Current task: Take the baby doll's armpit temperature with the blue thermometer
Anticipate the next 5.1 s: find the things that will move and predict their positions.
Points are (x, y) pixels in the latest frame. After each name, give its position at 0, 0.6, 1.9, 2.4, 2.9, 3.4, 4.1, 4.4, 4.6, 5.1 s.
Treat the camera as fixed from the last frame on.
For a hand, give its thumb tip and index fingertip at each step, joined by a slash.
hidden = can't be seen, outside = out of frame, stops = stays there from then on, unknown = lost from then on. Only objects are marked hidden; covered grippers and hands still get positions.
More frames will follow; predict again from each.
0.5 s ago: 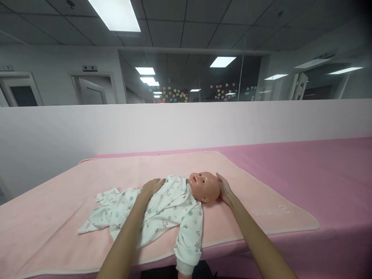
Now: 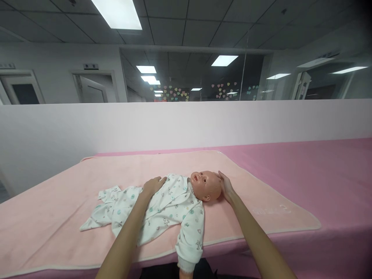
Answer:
left hand: (166, 177)/(163, 183) (166, 178)/(163, 183) (166, 177)/(163, 182) (166, 178)/(162, 183) (166, 177)/(162, 183) (165, 177)/(162, 183) (166, 177)/(162, 182) (166, 177)/(162, 182) (165, 177)/(162, 182) (173, 181)/(173, 176)
right hand: (218, 172)/(211, 174) (215, 171)/(207, 172) (219, 170)/(212, 171) (214, 172)/(205, 176) (223, 170)/(214, 170) (220, 170)/(211, 171) (218, 171)/(208, 173) (218, 172)/(209, 173) (214, 172)/(202, 176) (213, 172)/(203, 176)

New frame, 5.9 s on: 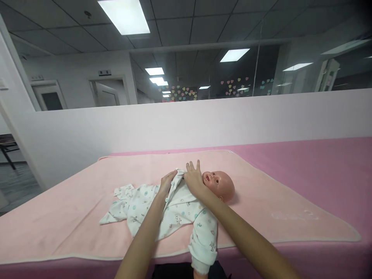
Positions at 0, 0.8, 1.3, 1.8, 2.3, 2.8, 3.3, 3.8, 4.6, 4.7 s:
blue-ended glass thermometer: hidden (199, 160) (241, 212) stops
left hand: (178, 171)/(180, 172) (195, 184)/(191, 196) (199, 191)/(199, 189) (195, 186)/(196, 188) (192, 186)/(193, 190) (195, 191)/(196, 189) (192, 187)/(194, 188) stops
right hand: (187, 177)/(183, 178) (223, 157)/(219, 159) (259, 215)/(257, 218) (200, 195)/(192, 193) (197, 191)/(194, 189) (198, 191)/(195, 187) (197, 192)/(193, 190) (198, 191)/(193, 191) (195, 193)/(192, 191) (195, 193)/(192, 190)

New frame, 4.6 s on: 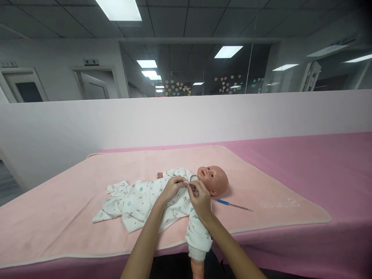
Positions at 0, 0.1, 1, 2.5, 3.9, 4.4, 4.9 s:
left hand: (187, 183)/(190, 185) (187, 183)/(190, 185) (180, 191)/(184, 184) (178, 195)/(176, 196) (176, 193)/(178, 190) (153, 199)/(159, 195) (156, 200)/(163, 201)
right hand: (191, 187)/(188, 185) (191, 187)/(187, 185) (185, 190)/(182, 183) (183, 191)/(179, 193) (183, 189)/(181, 188) (186, 189)/(180, 188) (168, 198)/(168, 198)

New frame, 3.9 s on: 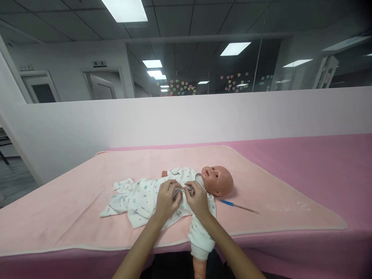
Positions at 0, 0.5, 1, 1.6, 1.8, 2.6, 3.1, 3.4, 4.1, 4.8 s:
left hand: (180, 191)/(182, 189) (158, 197)/(163, 193) (161, 197)/(167, 199) (169, 198)/(171, 195) (169, 198)/(170, 198) (170, 197)/(171, 197) (169, 197)/(171, 197) (169, 197)/(171, 198) (167, 197)/(167, 203) (171, 198)/(172, 197)
right hand: (187, 188)/(185, 187) (189, 188)/(184, 186) (172, 196)/(172, 196) (174, 195)/(172, 195) (173, 194)/(172, 196) (174, 194)/(173, 194) (174, 195)/(172, 195) (174, 196)/(172, 195) (176, 194)/(173, 195) (178, 191)/(179, 189)

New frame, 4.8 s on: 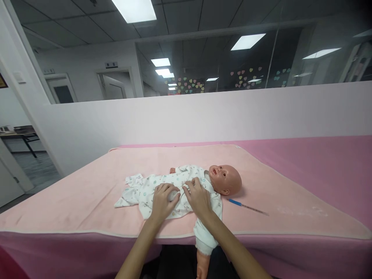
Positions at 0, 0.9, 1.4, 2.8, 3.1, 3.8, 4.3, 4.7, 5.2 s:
blue-ended glass thermometer: (247, 207) (247, 207) (247, 207) (243, 199) (236, 197) (235, 206) (198, 158) (195, 153) (208, 150)
left hand: (179, 193)/(179, 192) (164, 190)/(166, 190) (170, 188)/(169, 192) (168, 187)/(169, 189) (168, 187)/(170, 189) (167, 187)/(169, 189) (165, 188)/(168, 190) (167, 189)/(169, 190) (169, 189)/(171, 189)
right hand: (185, 187)/(186, 185) (202, 180)/(198, 180) (204, 181)/(198, 180) (250, 199)/(251, 193) (240, 197)/(239, 191) (229, 207)/(230, 209) (200, 148)/(197, 163) (198, 133)/(195, 157) (220, 125)/(218, 148)

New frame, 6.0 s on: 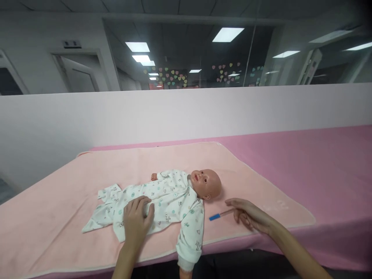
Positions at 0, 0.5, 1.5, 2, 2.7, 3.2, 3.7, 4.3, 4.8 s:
left hand: (152, 206)/(152, 203) (148, 205)/(148, 206) (184, 194)/(185, 192) (185, 196)/(186, 194) (175, 201)/(178, 197) (171, 201)/(173, 198) (175, 202)/(176, 199) (176, 202)/(177, 198) (165, 208)/(165, 205)
right hand: (231, 202)/(226, 204) (186, 192)/(185, 185) (188, 194)/(185, 193) (188, 195)/(186, 193) (192, 193)/(190, 193) (191, 195)/(188, 193) (180, 201)/(177, 199) (182, 198)/(181, 201) (182, 199)/(182, 204)

